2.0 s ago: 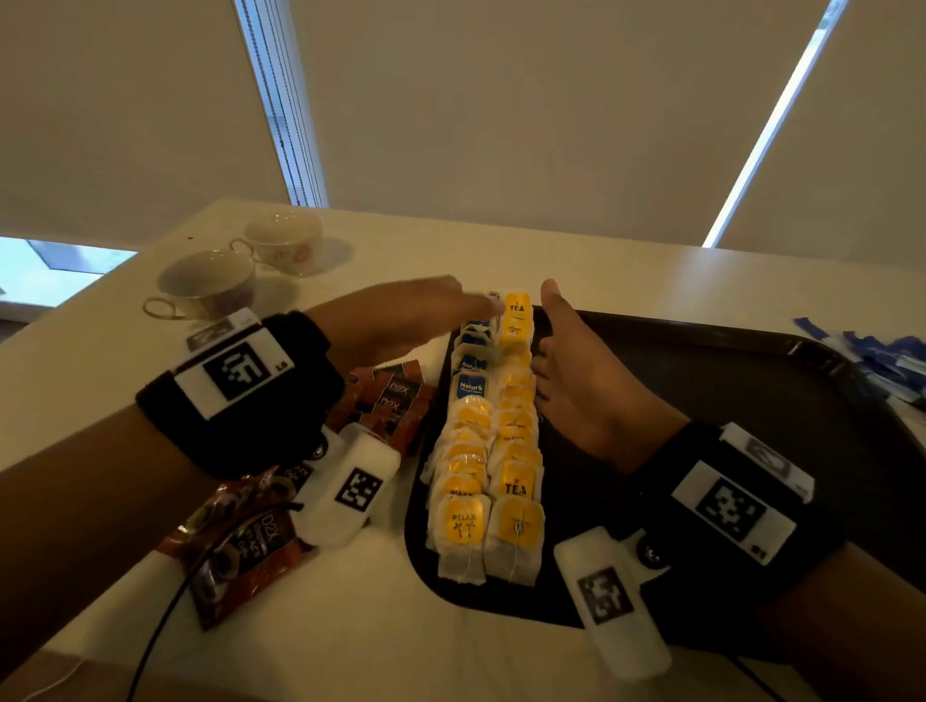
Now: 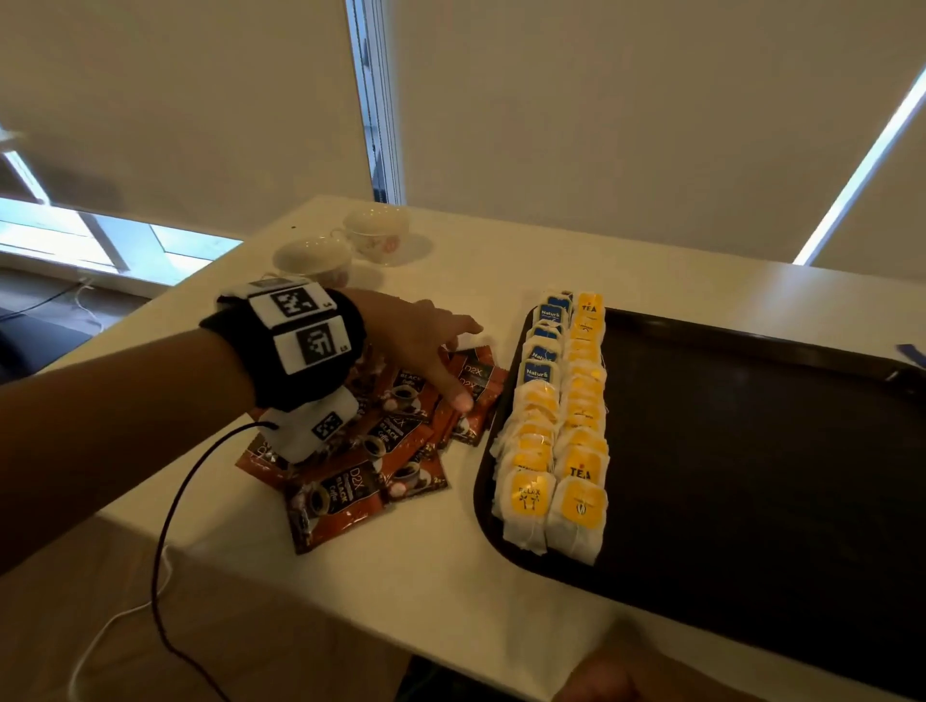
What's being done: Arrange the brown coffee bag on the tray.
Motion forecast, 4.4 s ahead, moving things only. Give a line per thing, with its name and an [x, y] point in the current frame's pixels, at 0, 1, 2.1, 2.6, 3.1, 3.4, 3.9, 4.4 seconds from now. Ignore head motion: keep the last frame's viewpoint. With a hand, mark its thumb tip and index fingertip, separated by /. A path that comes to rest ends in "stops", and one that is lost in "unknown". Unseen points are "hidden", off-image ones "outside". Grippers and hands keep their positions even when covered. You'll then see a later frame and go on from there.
first bunch of brown coffee bags: hidden [471, 214] [683, 242] [660, 242] [615, 180] [609, 214] [597, 221] [595, 232]
brown coffee bag: hidden hidden [686, 313] [678, 317] [721, 311] [656, 317] [634, 312] [627, 311]

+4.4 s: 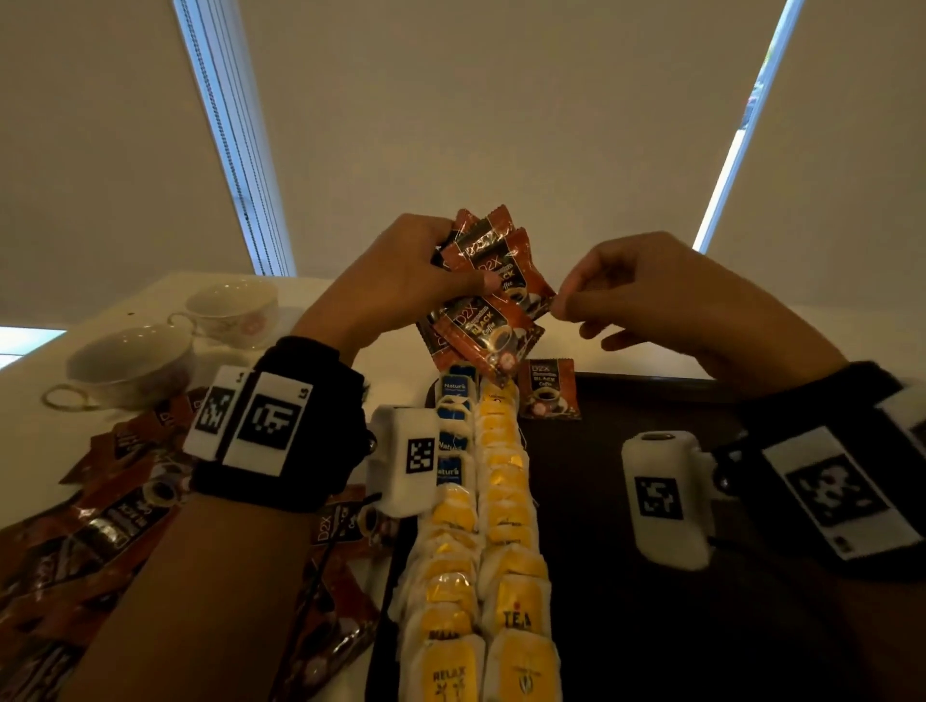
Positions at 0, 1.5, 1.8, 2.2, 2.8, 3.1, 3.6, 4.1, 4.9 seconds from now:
first bunch of brown coffee bags: [486, 290] [488, 276] [491, 281] [490, 288] [489, 290] [483, 291] [480, 299] [494, 316] [459, 279]
brown coffee bag: hidden [572, 384] [564, 412] [547, 417] [541, 414] [541, 402] [539, 386] [547, 358] [547, 358]
left hand: [502, 273]/[489, 259] [503, 246]/[499, 235] [509, 254]/[504, 242] [507, 261]/[503, 249] [505, 264]/[500, 254] [499, 266]/[495, 258] [492, 269]/[485, 264] [516, 298]/[510, 288] [460, 231]/[468, 243]
right hand: [543, 303]/[551, 296] [601, 384]/[600, 384] [590, 406]/[594, 413] [579, 397]/[581, 398] [556, 438]/[570, 414] [551, 438]/[568, 408] [541, 419]/[576, 405] [548, 276]/[550, 278] [596, 409]/[586, 390]

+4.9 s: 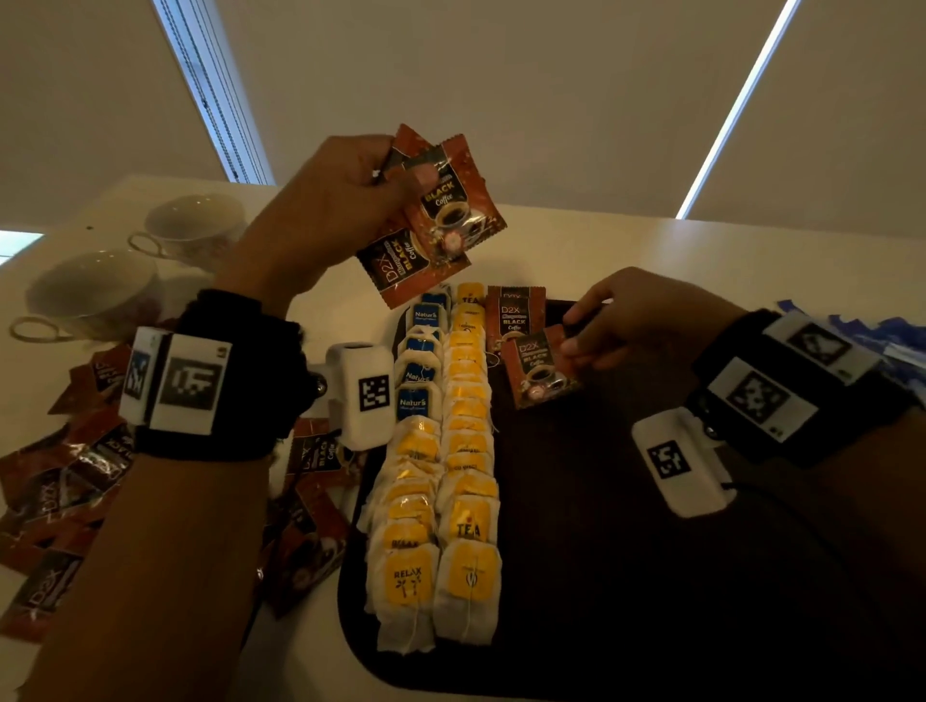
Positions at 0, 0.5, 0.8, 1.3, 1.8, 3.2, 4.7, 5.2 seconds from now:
first bunch of brown coffee bags: [431, 214] [437, 220] [446, 243] [436, 255] [432, 239] [450, 277] hidden hidden
brown coffee bag: [540, 366] [515, 352] [495, 340] stops
brown coffee bag: hidden hidden hidden [509, 256] [533, 383] [520, 347] stops
brown coffee bag: hidden hidden hidden hidden hidden [482, 258] [520, 388] [521, 386]
brown coffee bag: hidden hidden hidden hidden [411, 272] [419, 306] [423, 289] [426, 297]
left hand: [431, 159]/[441, 173] [438, 165]/[445, 177] [460, 197]/[458, 210] [467, 195]/[474, 224] [440, 184]/[446, 207] [476, 237]/[476, 258] [452, 264]/[480, 237] [456, 283]/[479, 254]
right hand: [569, 349]/[563, 329] [543, 342]/[550, 316] [530, 205]/[533, 226] [531, 263]/[542, 237] [561, 374]/[564, 372] [516, 226]/[512, 233] [538, 383]/[553, 382] [524, 339]/[543, 341]

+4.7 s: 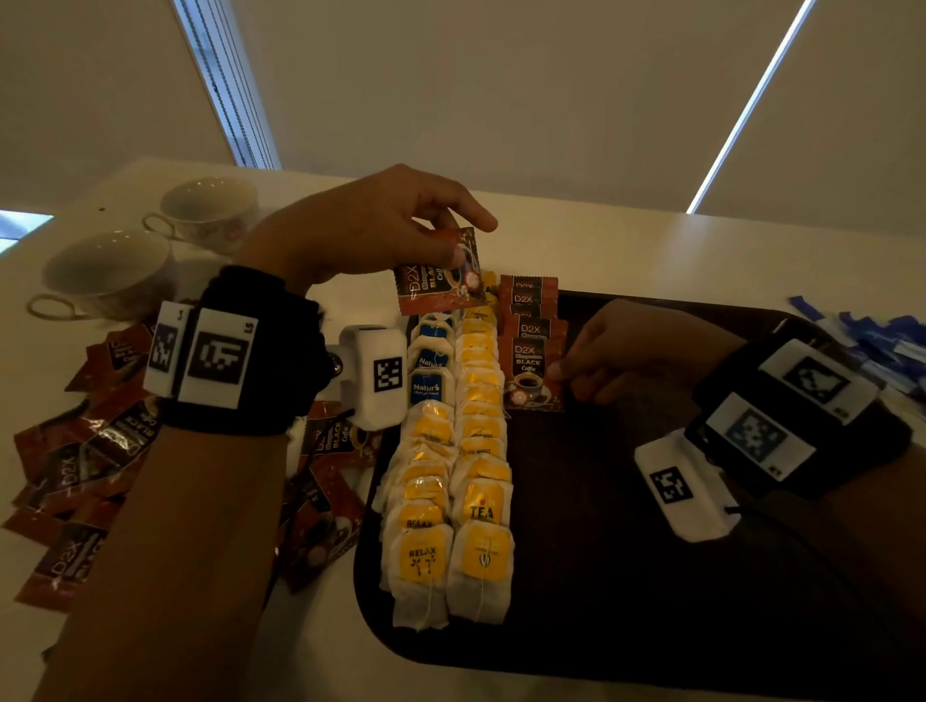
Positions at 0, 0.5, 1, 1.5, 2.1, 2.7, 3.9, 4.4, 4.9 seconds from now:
brown coffee bag: [532, 376] [535, 374] [536, 346] stops
brown coffee bag: [440, 275] [443, 283] [483, 281] [527, 325] [539, 407] [539, 407] [537, 388] stops
left hand: [470, 250]/[498, 224] [474, 269]/[497, 241] [502, 291]/[507, 250] [502, 268]/[518, 241] [490, 242]/[502, 211] [491, 249]/[504, 218] [480, 201]/[480, 182] unknown
right hand: [551, 371]/[565, 371] [538, 327]/[557, 330] [524, 288]/[524, 250] [556, 322]/[560, 325] [568, 398]/[566, 367] [564, 410]/[567, 349] outside/[581, 536] unknown

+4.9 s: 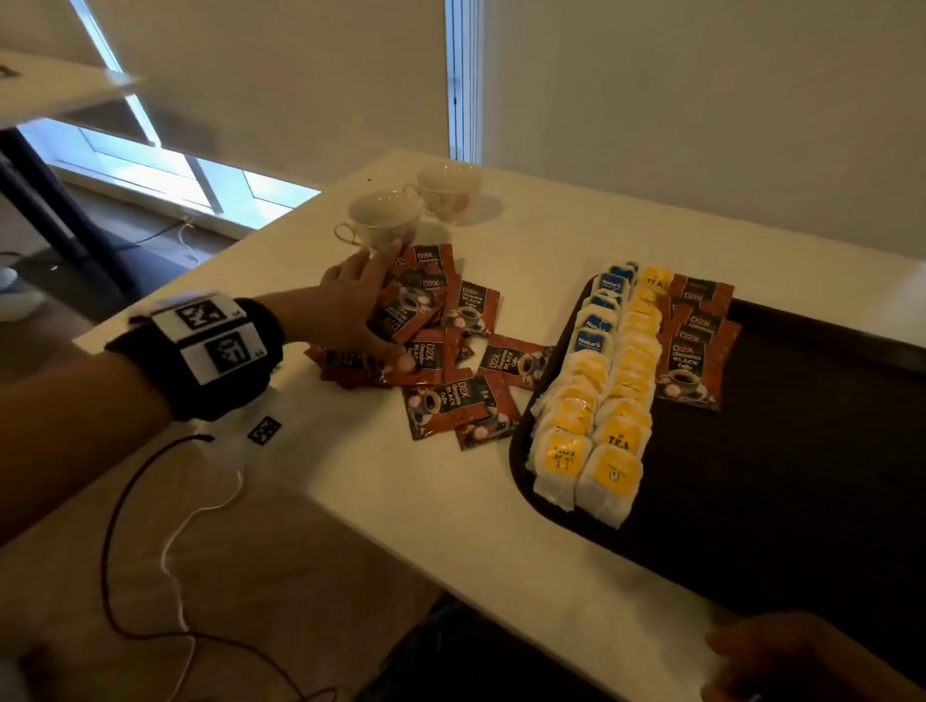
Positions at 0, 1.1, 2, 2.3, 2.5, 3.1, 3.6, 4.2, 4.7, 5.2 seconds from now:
second bunch of brown coffee bags: hidden [419, 210] [672, 237] [710, 214] [722, 206] [703, 193] [728, 185] [697, 183] [682, 161] [685, 162]
brown coffee bag: hidden hidden hidden hidden hidden hidden [823, 114] [801, 178] [766, 331] [700, 351]

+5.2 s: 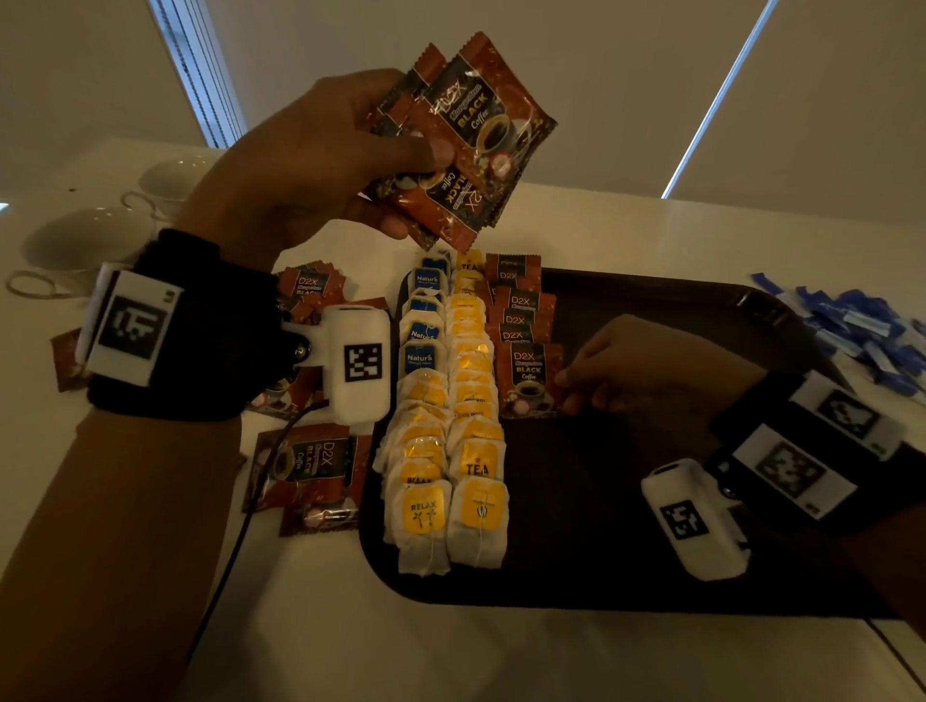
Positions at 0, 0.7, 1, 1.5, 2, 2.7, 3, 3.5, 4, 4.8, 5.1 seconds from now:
second bunch of brown coffee bags: [460, 142] [457, 143] [456, 145] [479, 210] [454, 221] [454, 203] [458, 206] [464, 209] [467, 227] [492, 251] [511, 245]
brown coffee bag: [489, 109] [488, 113] [485, 114] [516, 189] [559, 249] [542, 415] [537, 413] stops
left hand: [451, 142]/[448, 110] [446, 144]/[445, 108] [446, 144]/[445, 112] [474, 212]/[483, 181] [470, 221]/[482, 193] [463, 208]/[473, 174] [459, 208]/[473, 173] [468, 211]/[478, 176] [476, 229]/[485, 198] [519, 221]/[525, 218] [528, 230]/[540, 217]
right hand: [559, 377]/[559, 390] [536, 336]/[527, 334] [539, 337]/[526, 326] [583, 192]/[564, 192] [590, 253]/[594, 247] [578, 409]/[572, 410] [570, 401]/[566, 404] [566, 398]/[565, 402] [550, 289]/[566, 310] [521, 260]/[537, 222] [583, 215]/[580, 205]

